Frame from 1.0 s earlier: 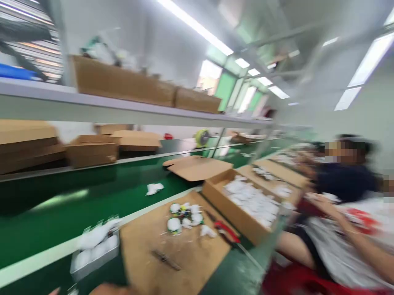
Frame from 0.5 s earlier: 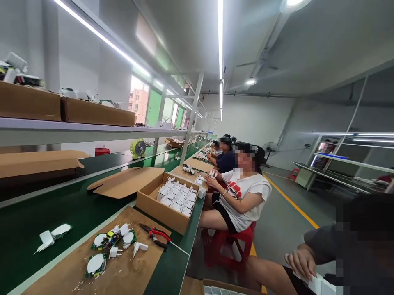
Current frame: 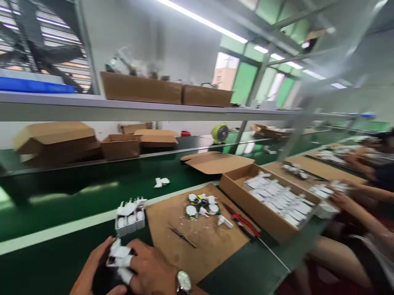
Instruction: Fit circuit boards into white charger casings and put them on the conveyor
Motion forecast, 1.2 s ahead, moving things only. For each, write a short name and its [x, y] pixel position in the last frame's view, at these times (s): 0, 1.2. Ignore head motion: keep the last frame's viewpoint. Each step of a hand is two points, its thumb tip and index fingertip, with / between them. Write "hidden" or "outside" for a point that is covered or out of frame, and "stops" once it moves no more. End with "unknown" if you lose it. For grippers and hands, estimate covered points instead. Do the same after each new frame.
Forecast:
white charger with plug: [121, 261] [113, 249]
left hand: [125, 269]/[115, 236] [113, 251]/[100, 232]
right hand: [116, 281]/[112, 267] [125, 262]/[121, 240]

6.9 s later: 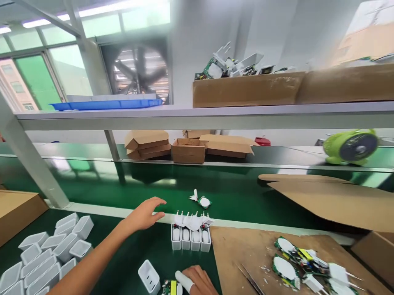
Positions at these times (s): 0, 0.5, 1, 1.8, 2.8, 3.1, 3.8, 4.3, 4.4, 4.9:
green circuit board with plug: [202, 201] [209, 206] [293, 286] [280, 268] stops
white charger casing: [149, 277] hidden hidden [167, 279] [167, 280] [166, 281] [176, 286] [172, 284] [172, 282] [171, 288]
green circuit board with plug: hidden hidden hidden [182, 270] [178, 278] [177, 279] [177, 280] hidden hidden hidden
left hand: [163, 214]/[167, 205] [222, 217]/[218, 209] [284, 293]/[310, 290] outside/[169, 248] [162, 288]/[168, 252] [162, 288]/[168, 252] outside/[171, 255] [165, 285]/[166, 249] [164, 281]/[161, 243] [164, 277]/[174, 259]

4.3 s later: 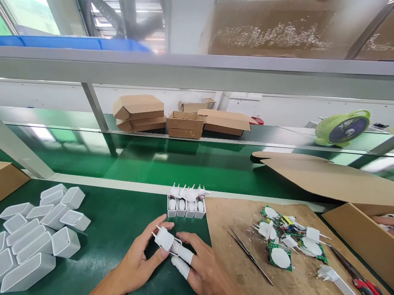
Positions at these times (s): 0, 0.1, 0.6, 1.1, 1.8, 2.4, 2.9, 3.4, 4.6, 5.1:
row of white chargers: [187, 204] [187, 204] [187, 204] [187, 204] [187, 204] [187, 204] [187, 204] [187, 204] [184, 167] [152, 164]
green circuit board with plug: hidden hidden hidden hidden hidden [275, 177] [275, 177] [275, 177] [275, 177] [251, 159]
left hand: [164, 247]/[164, 217] [163, 244]/[160, 212] [163, 241]/[173, 225] [167, 242]/[170, 226] [161, 245]/[171, 227] [166, 244]/[165, 229] [172, 261]/[164, 231] [173, 259]/[167, 229] [171, 171]/[165, 162] [94, 171]/[76, 153]
right hand: [182, 257]/[172, 243] [182, 258]/[171, 247] [181, 261]/[169, 246] [188, 267]/[171, 253] [192, 261]/[173, 247] [182, 252]/[171, 240] [182, 246]/[174, 240] [181, 248]/[172, 239] unknown

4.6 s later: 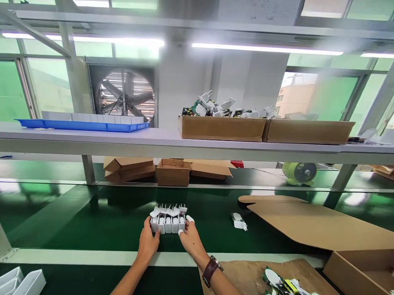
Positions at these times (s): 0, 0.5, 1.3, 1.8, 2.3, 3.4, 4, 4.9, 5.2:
row of white chargers: [168, 222] [135, 227] stops
green circuit board with plug: [239, 221] [224, 211] outside outside outside outside outside outside hidden
left hand: [156, 228]/[149, 215] [69, 244]/[52, 221] outside outside/[144, 290] outside/[141, 287] outside outside outside outside

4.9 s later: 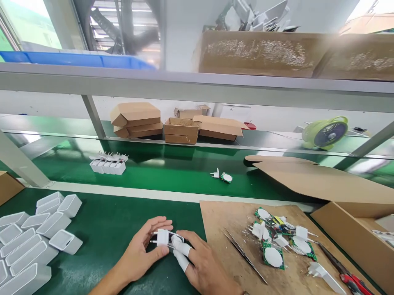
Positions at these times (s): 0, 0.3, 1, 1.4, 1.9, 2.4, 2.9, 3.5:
left hand: [167, 248]/[165, 221] [167, 234]/[174, 235] [146, 218]/[147, 206] [160, 241]/[167, 222] [168, 244]/[166, 225] [167, 247]/[166, 230] [165, 248]/[173, 231] [166, 257]/[168, 224]
right hand: [185, 255]/[171, 242] [195, 262]/[185, 261] [188, 253]/[169, 243] [191, 254]/[170, 243] [185, 250]/[169, 239] [182, 252]/[169, 241] [193, 263]/[183, 261] [187, 256]/[173, 244]

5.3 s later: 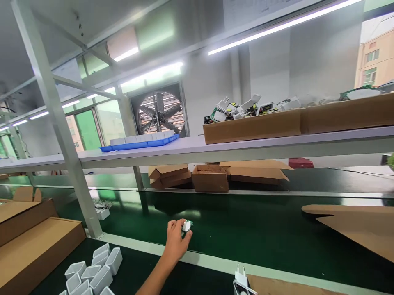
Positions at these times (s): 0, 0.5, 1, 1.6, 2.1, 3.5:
white charger casing: [107, 292] [107, 292] outside outside outside outside
green circuit board with plug: [187, 226] [196, 268] outside outside hidden outside

